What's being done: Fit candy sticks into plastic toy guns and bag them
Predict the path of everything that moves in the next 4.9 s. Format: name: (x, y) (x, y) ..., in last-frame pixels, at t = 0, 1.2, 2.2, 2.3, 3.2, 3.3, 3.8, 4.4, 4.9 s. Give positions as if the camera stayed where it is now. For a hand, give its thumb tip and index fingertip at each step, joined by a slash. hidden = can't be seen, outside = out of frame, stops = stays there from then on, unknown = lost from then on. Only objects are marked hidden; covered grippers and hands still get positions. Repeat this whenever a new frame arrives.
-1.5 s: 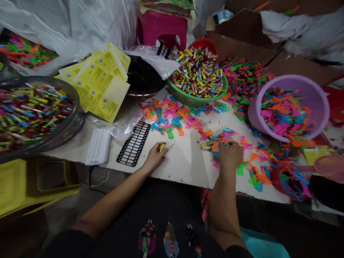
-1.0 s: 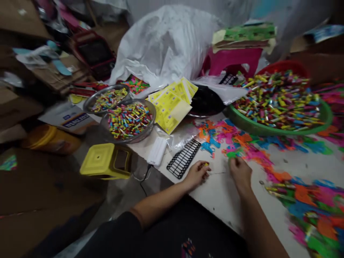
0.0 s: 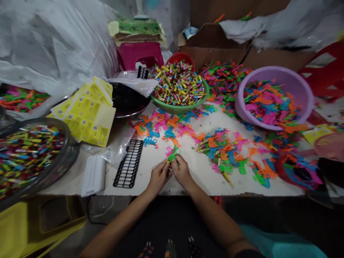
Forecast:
bunch of candy sticks: hidden (189, 94) (175, 161) (176, 159) (174, 165) (182, 160) (177, 164) (187, 164) (174, 164)
left hand: (170, 164)/(174, 161) (164, 159)/(168, 156) (170, 157)/(173, 155) (166, 155)/(168, 151) (171, 164)/(172, 166) (167, 161)/(166, 163) (171, 160)/(166, 162) (175, 161)/(174, 162) (172, 159)/(172, 159)
right hand: (173, 159)/(172, 164) (188, 84)/(189, 83) (172, 163)/(170, 160) (173, 160)/(173, 157) (176, 173)/(173, 173) (179, 161)/(177, 161) (175, 166)/(174, 165) (182, 162)/(181, 161) (176, 171)/(173, 166)

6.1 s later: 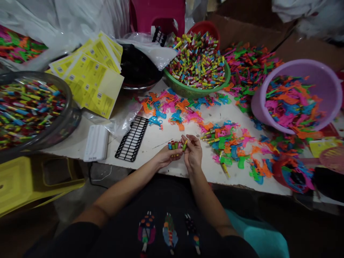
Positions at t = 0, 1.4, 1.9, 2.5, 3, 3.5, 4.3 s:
bunch of candy sticks: (175, 145) (165, 142) (155, 140) (165, 143) (167, 146) (172, 149) (168, 145)
pink toy gun with orange tip: hidden hidden (184, 131) (175, 137) (185, 138) (182, 140) (181, 141)
left hand: (183, 150)/(182, 146) (172, 142)/(172, 140) (163, 144)/(161, 142) (177, 146)/(175, 142) (178, 150)/(176, 146) (182, 155)/(180, 150) (179, 149)/(176, 147)
right hand: (188, 140)/(191, 138) (218, 127)/(222, 123) (183, 139)/(182, 132) (185, 143)/(183, 140) (189, 141)/(185, 144) (185, 141)/(183, 143) (183, 143)/(181, 148)

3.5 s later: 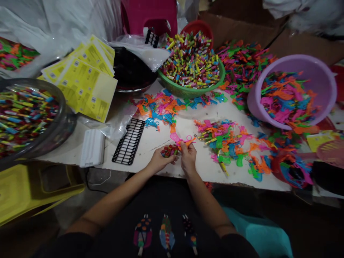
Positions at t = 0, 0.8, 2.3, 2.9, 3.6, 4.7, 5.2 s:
bunch of candy sticks: (169, 150) (165, 147) (169, 152) (164, 147) (160, 140) (164, 146) (164, 146)
pink toy gun with orange tip: (178, 140) (178, 142) (185, 153) (210, 146) (196, 126) hidden hidden
left hand: (179, 156)/(177, 151) (176, 151)/(173, 148) (178, 158)/(177, 154) (174, 149)/(171, 148) (170, 142)/(170, 136) (168, 148)/(170, 143) (167, 147)/(169, 143)
right hand: (182, 142)/(181, 144) (180, 144)/(178, 149) (186, 145)/(187, 151) (209, 138)/(212, 145) (207, 120)/(203, 120) (212, 95)/(220, 91) (195, 106)/(197, 105)

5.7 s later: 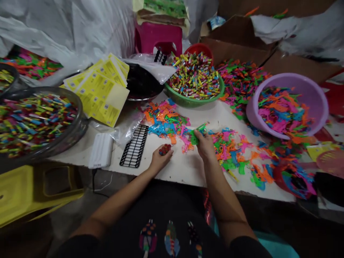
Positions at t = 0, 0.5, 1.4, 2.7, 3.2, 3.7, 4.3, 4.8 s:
bunch of candy sticks: (164, 149) (167, 155) (161, 151) (169, 157) (170, 159) (160, 152) (161, 153) (162, 151)
green toy gun: (197, 133) (184, 153) (218, 119) hidden hidden hidden hidden hidden
blue toy gun: hidden (188, 132) (188, 132) (185, 152) (188, 155) (217, 148) hidden hidden
left hand: (172, 151)/(171, 148) (177, 159)/(174, 152) (171, 153)/(168, 148) (179, 160)/(177, 157) (181, 162)/(179, 160) (169, 153)/(168, 151) (171, 154)/(167, 154) (171, 152)/(168, 147)
right hand: (194, 129)/(193, 131) (181, 148)/(179, 148) (217, 121)/(216, 119) (183, 149)/(179, 156) (187, 153)/(185, 163) (217, 144)/(220, 152) (187, 140)/(188, 135) (179, 145)/(182, 138)

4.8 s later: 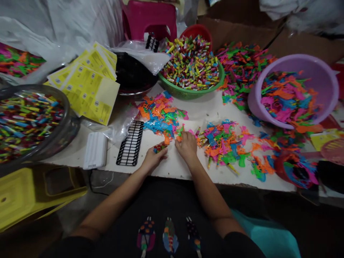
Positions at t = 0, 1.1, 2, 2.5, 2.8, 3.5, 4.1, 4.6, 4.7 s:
bunch of candy sticks: (160, 148) (166, 151) (156, 145) (159, 145) (159, 146) (165, 150) (166, 154) (168, 155) (169, 156)
green toy gun with orange tip: (179, 134) (183, 141) hidden hidden hidden hidden hidden hidden hidden
blue and pink toy gun: hidden hidden hidden (173, 145) (174, 146) (182, 146) stops
left hand: (168, 148)/(165, 143) (176, 153)/(172, 147) (164, 143)/(162, 142) (169, 144)/(169, 141) (169, 145)/(170, 142) (175, 151)/(172, 145) (177, 155)/(175, 147) (178, 157)/(180, 155) (180, 158)/(182, 156)
right hand: (177, 141)/(180, 133) (180, 142)/(180, 142) (171, 132)/(174, 128) (177, 144)/(177, 131) (173, 159)/(171, 138) (181, 143)/(182, 149) (182, 145)/(183, 151) stops

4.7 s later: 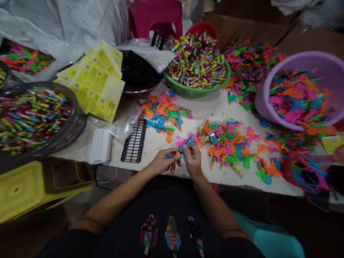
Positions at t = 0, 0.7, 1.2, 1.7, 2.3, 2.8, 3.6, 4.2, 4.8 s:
bunch of candy sticks: (172, 154) (169, 146) (170, 148) (172, 147) (173, 147) (172, 145) (170, 141) (172, 145) (169, 144)
orange toy gun: (169, 134) (179, 144) (181, 142) (186, 143) (184, 144) (225, 143) hidden hidden hidden
blue toy gun: hidden hidden hidden hidden hidden hidden (178, 147) (181, 148) (181, 159)
left hand: (183, 156)/(185, 155) (175, 150)/(173, 147) (181, 151)/(174, 153) (179, 149)/(179, 146) (177, 147)/(179, 143) (156, 127)/(157, 126) (177, 143)/(176, 146) (179, 148)/(181, 144) (186, 164)/(191, 155)
right hand: (184, 145)/(185, 151) (188, 142)/(188, 141) (177, 143)/(176, 142) (185, 141)/(181, 147) (188, 141)/(187, 149) (223, 137)/(221, 145) (182, 150)/(182, 152) (184, 150)/(183, 150) (186, 153)/(182, 155)

